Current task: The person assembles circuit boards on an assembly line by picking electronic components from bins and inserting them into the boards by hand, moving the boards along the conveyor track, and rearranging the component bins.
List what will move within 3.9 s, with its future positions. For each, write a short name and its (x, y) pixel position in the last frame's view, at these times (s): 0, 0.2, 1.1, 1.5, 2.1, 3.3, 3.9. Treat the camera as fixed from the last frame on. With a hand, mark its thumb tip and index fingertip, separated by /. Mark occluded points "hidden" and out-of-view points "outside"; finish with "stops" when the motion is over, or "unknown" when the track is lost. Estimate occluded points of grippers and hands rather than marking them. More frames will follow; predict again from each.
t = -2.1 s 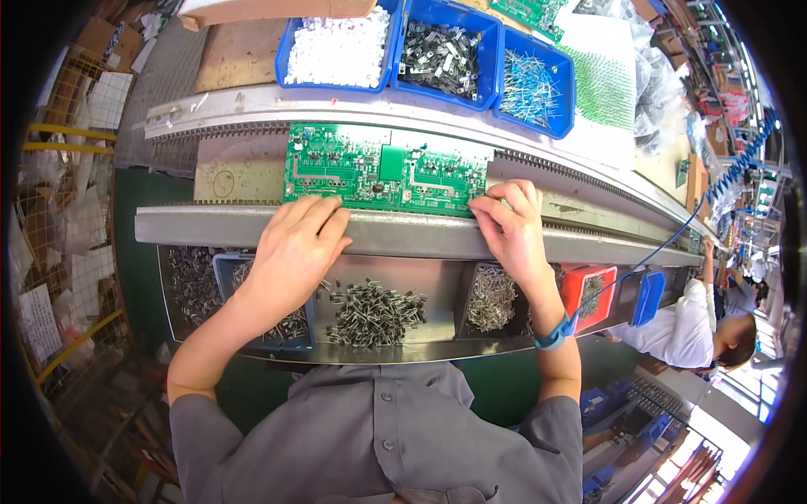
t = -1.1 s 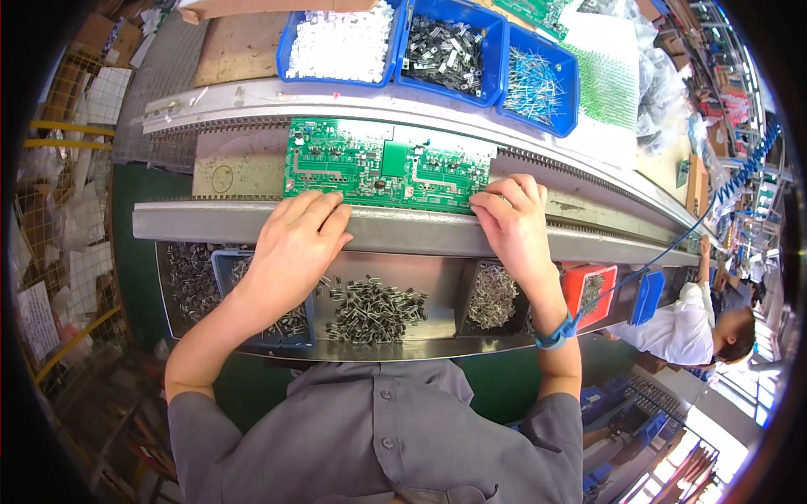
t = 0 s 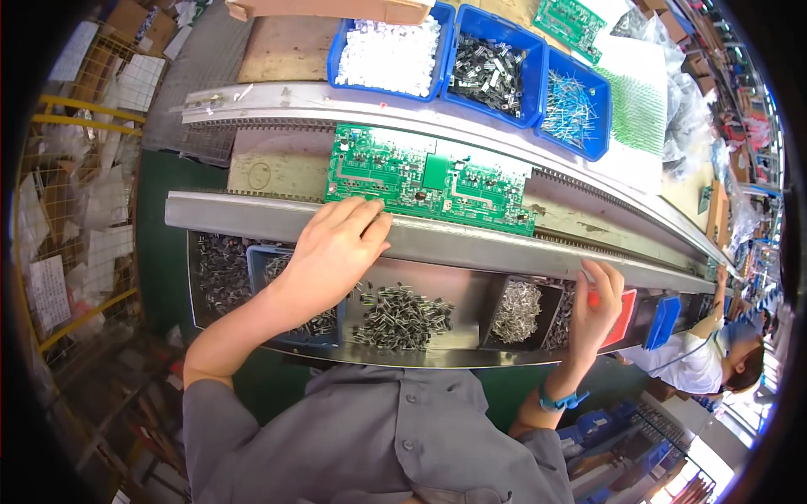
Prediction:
left hand: (378, 246)/(387, 217) (375, 248)/(387, 220) (357, 260)/(392, 226) (313, 309)/(320, 276) (560, 293)/(567, 274) (559, 466)/(582, 440) (297, 294)/(308, 282)
right hand: (580, 275)/(585, 262) (587, 293)/(592, 280) (588, 292)/(591, 281) (588, 284)/(588, 272) (613, 293)/(615, 283) (593, 304)/(593, 295) (586, 299)/(587, 288)

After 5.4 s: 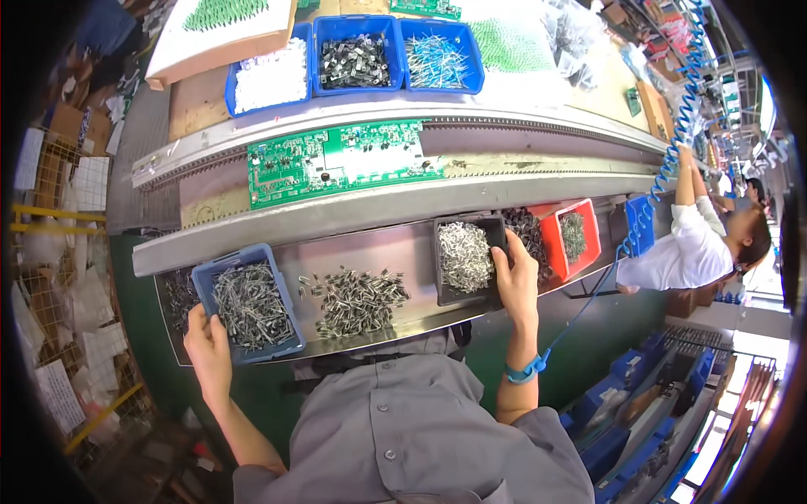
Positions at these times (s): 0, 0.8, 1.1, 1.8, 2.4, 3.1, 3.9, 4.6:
black bin of silver components: (468, 258) (505, 258) (576, 209) (580, 104) (577, 85) (577, 85) (577, 85) hidden
gray-blue bin of wire-lead components: (250, 305) (267, 308) (279, 310) (315, 294) (441, 245) (598, 132) (588, 85) (583, 67)
left hand: (213, 318)/(209, 304) (225, 317)/(224, 302) (235, 317)/(234, 302) (271, 302)/(270, 283) (401, 243)/(393, 227) (565, 185)/(558, 146) (252, 295)/(257, 270) (227, 318)/(228, 294)
right hand: (496, 246)/(503, 230) (530, 247)/(532, 225) (596, 204)/(597, 187) (594, 102)/(596, 96) (606, 98)/(606, 98) (616, 141)/(615, 132) (610, 87)/(612, 85) (575, 222)/(573, 213)

